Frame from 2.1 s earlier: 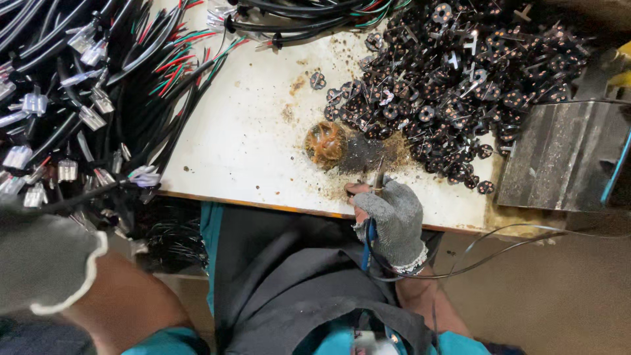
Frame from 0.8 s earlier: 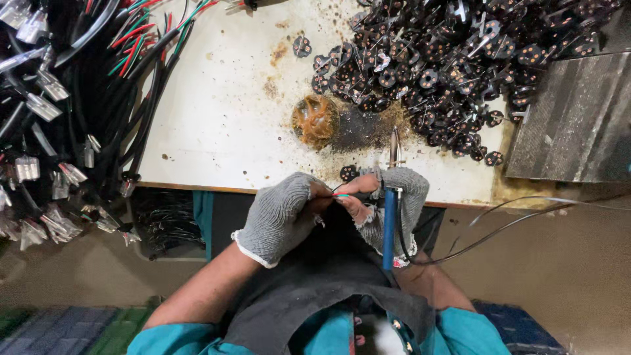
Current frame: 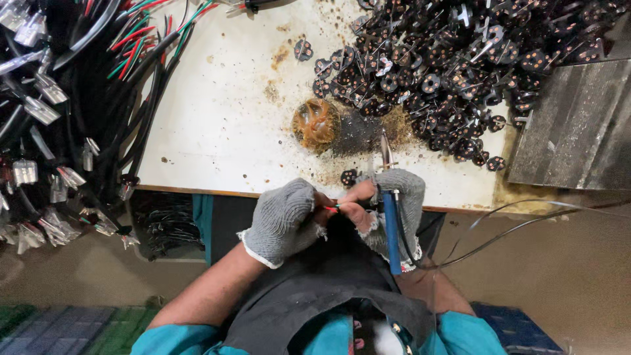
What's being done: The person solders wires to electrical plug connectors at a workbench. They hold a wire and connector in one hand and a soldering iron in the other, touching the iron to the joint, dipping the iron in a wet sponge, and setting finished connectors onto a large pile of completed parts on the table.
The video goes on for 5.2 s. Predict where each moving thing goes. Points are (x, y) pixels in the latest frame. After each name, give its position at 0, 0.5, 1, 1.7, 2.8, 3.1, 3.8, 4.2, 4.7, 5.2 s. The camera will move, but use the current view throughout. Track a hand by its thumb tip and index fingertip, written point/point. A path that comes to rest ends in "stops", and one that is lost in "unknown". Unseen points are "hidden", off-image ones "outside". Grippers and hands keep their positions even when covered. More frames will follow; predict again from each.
blue-handled soldering iron: (388, 205) (388, 208) (386, 211) (382, 198) (384, 229) (383, 237) (368, 241) (377, 236) (368, 242) (367, 241)
black cable with red and green wires: (327, 207) (325, 206) (323, 209) (277, 143) (319, 196) (322, 195) stops
round black plug connector: (348, 177) (348, 177) (348, 177) (350, 177) (335, 180) stops
left hand: (329, 212)/(322, 205) (322, 213)/(329, 203) (324, 219)/(323, 206) (294, 148)/(281, 146) (317, 204)/(323, 190) (319, 201)/(322, 189) (324, 197)/(317, 189) stops
right hand: (341, 204)/(349, 202) (342, 204)/(379, 191) (347, 206)/(381, 197) (338, 189)/(366, 183) (358, 234)/(367, 200) (361, 227)/(365, 216) (349, 227)/(354, 230) (360, 226)/(356, 217) (349, 227)/(358, 235) (349, 226)/(355, 231)

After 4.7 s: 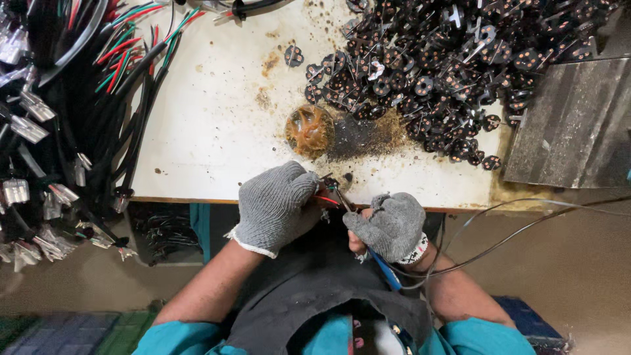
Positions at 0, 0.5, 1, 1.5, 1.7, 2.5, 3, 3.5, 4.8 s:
blue-handled soldering iron: (366, 242) (365, 241) (377, 205) (394, 204) (380, 200) (387, 210) (385, 213) (388, 198) (374, 180)
black cable with red and green wires: (319, 198) (320, 198) (319, 195) (320, 195) (320, 194) (332, 199) (323, 203) (256, 146) (254, 136)
round black plug connector: (330, 183) (330, 183) (330, 183) (329, 181) (330, 182) (335, 179) (328, 178) (252, 110) (257, 99)
left hand: (325, 202)/(313, 192) (322, 200)/(315, 192) (319, 197)/(315, 190) (320, 198)/(314, 190) (320, 197)/(316, 190) (327, 205)/(325, 199) (332, 214)/(324, 209) (274, 148)/(261, 148) (275, 132)/(261, 137)
right hand: (346, 227)/(355, 235) (346, 226)/(352, 231) (358, 194)/(362, 175) (357, 182)/(353, 175) (356, 178)/(352, 170) (337, 202)/(355, 195) (338, 206)/(348, 207) (347, 182)/(358, 183) (378, 209)/(348, 199)

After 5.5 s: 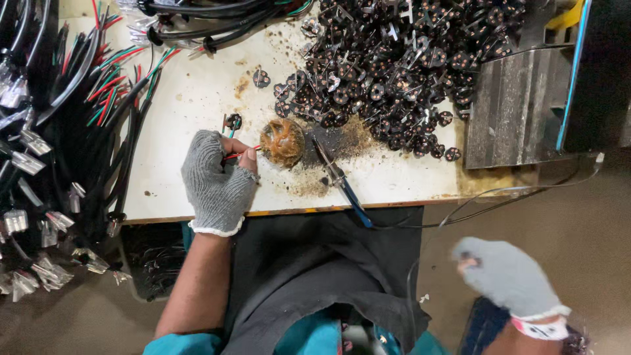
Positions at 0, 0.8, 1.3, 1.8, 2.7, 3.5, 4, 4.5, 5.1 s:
black cable with red and green wires: (233, 155) (234, 154) (232, 155) (232, 155) (234, 156) (330, 228) (360, 213) stops
round black plug connector: (233, 121) (233, 120) (234, 120) (232, 122) (234, 122) (338, 201) (370, 190) (370, 185) (369, 184)
left hand: (250, 151)/(240, 154) (252, 149)/(242, 153) (252, 149)/(241, 154) (253, 149)/(242, 156) (252, 152)/(243, 156) (334, 256)/(336, 236) (369, 225)/(361, 219) (366, 220)/(360, 213) (365, 220)/(360, 212)
right hand: (461, 261)/(460, 254) (565, 102)/(586, 91) (575, 128)/(630, 91) (566, 154)/(630, 127) (527, 246)/(513, 252) (352, 280)/(345, 250) (580, 223)/(614, 213) (547, 124)/outside (560, 152)/outside

